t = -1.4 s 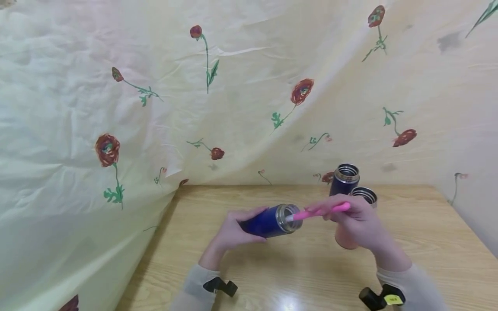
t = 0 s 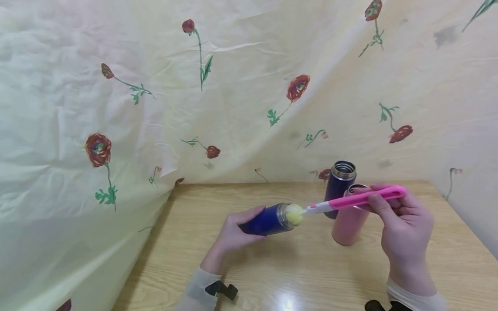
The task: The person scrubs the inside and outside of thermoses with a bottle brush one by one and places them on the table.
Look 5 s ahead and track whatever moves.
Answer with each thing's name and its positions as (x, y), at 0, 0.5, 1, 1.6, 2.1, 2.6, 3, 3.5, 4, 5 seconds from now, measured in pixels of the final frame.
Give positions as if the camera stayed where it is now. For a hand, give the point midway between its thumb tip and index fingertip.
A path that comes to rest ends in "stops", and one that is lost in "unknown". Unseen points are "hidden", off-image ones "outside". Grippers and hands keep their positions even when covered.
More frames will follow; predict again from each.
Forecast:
glossy blue thermos: (268, 221) (265, 221) (261, 213) (260, 220) (266, 221) (268, 220) (268, 219) (262, 211) (261, 210) (261, 220)
pink-handled sponge bottle brush: (324, 206) (352, 205) (350, 201) (346, 197) (349, 194) (353, 191) (356, 189) (353, 194) (353, 203) (351, 200)
left hand: (273, 224) (270, 223) (265, 216) (270, 220) (271, 222) (272, 224) (271, 222) (266, 215) (265, 214) (270, 221)
right hand: (377, 190) (410, 190) unknown

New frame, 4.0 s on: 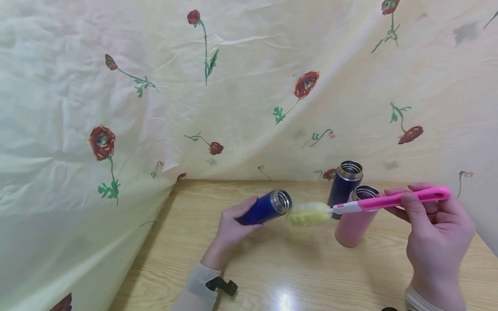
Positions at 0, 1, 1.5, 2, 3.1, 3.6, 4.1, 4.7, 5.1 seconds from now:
glossy blue thermos: (264, 209) (264, 219) (271, 218) (266, 212) (264, 214) (269, 211) (279, 210) stops
pink-handled sponge bottle brush: (360, 206) (359, 202) (356, 194) (360, 197) (362, 205) (385, 190) (373, 188) (362, 188) (362, 188)
left hand: (268, 213) (273, 220) (275, 223) (270, 217) (272, 216) (275, 206) (282, 200) stops
right hand: (413, 190) (422, 190) (411, 192) (411, 191) (426, 190) (463, 197) (445, 194) (428, 194) (426, 193)

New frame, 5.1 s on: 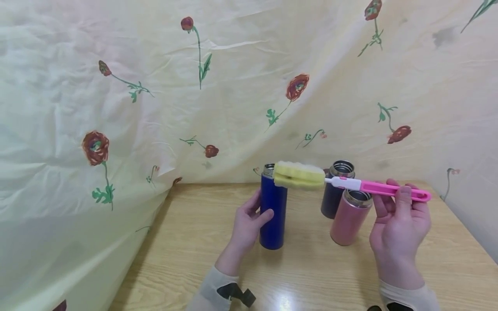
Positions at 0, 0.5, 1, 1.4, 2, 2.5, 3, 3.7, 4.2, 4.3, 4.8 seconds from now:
glossy blue thermos: (273, 207) (275, 208) (274, 207) (272, 207) (265, 203) (260, 199) (272, 209) (275, 210) (277, 209) (277, 209) (266, 200)
pink-handled sponge bottle brush: (353, 184) (352, 182) (347, 184) (345, 190) (334, 202) (326, 214) (345, 189) (352, 185) (347, 185) (346, 188) (333, 205)
left hand: (278, 197) (277, 196) (274, 195) (273, 194) (264, 189) (260, 186) (273, 193) (281, 198) (280, 198) (279, 197) (269, 190)
right hand: (412, 187) (409, 185) (404, 183) (402, 185) (385, 186) (371, 190) (401, 185) (411, 186) (403, 185) (403, 186) (382, 186)

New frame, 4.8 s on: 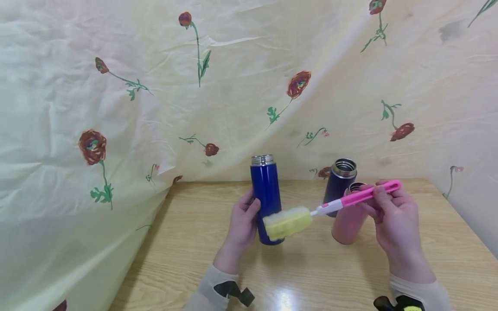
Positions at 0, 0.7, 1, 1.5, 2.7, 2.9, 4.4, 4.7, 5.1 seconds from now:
glossy blue thermos: (267, 200) (272, 205) (275, 208) (277, 211) (273, 210) (268, 207) (279, 210) stops
pink-handled sponge bottle brush: (335, 206) (343, 194) (353, 186) (358, 182) (344, 194) (338, 198) (347, 189) (344, 190) (351, 188)
left hand: (270, 189) (274, 194) (277, 197) (282, 199) (278, 199) (273, 196) (274, 193) (279, 198) (280, 199)
right hand: (385, 186) (399, 183) (413, 183) (418, 186) (405, 189) (398, 189) (408, 189) (405, 190) (411, 192)

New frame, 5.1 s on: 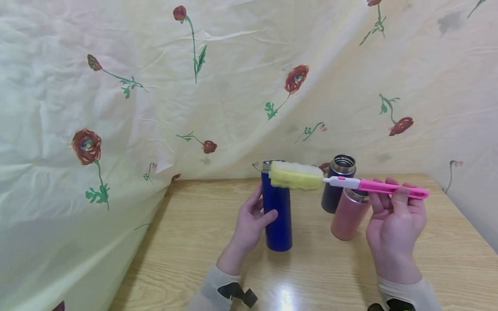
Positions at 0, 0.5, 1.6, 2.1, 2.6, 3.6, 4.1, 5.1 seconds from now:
glossy blue thermos: (277, 206) (274, 204) (275, 208) (279, 210) (280, 209) (274, 208) (277, 212) (261, 198)
pink-handled sponge bottle brush: (350, 183) (342, 186) (347, 184) (352, 184) (356, 181) (349, 187) (359, 182) (341, 192)
left hand: (280, 195) (273, 190) (273, 192) (284, 199) (282, 198) (277, 195) (287, 201) (261, 187)
right hand: (410, 185) (403, 185) (407, 181) (414, 183) (417, 183) (406, 180) (418, 180) (397, 180)

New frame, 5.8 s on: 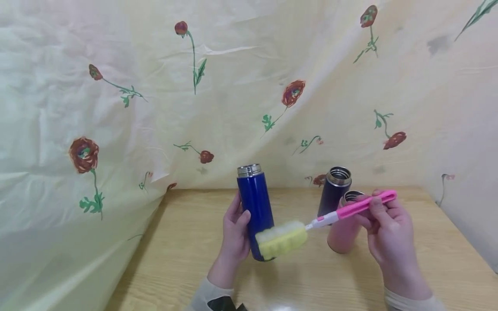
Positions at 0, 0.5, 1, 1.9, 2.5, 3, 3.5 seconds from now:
glossy blue thermos: (257, 213) (270, 223) (267, 220) (265, 215) (252, 188) (243, 182) (246, 184)
pink-handled sponge bottle brush: (329, 219) (351, 198) (349, 199) (344, 204) (334, 220) (316, 230) (309, 228)
left hand: (256, 198) (270, 204) (272, 206) (269, 200) (253, 176) (242, 170) (245, 171)
right hand: (381, 197) (412, 196) (411, 196) (405, 198) (391, 208) (369, 218) (360, 218)

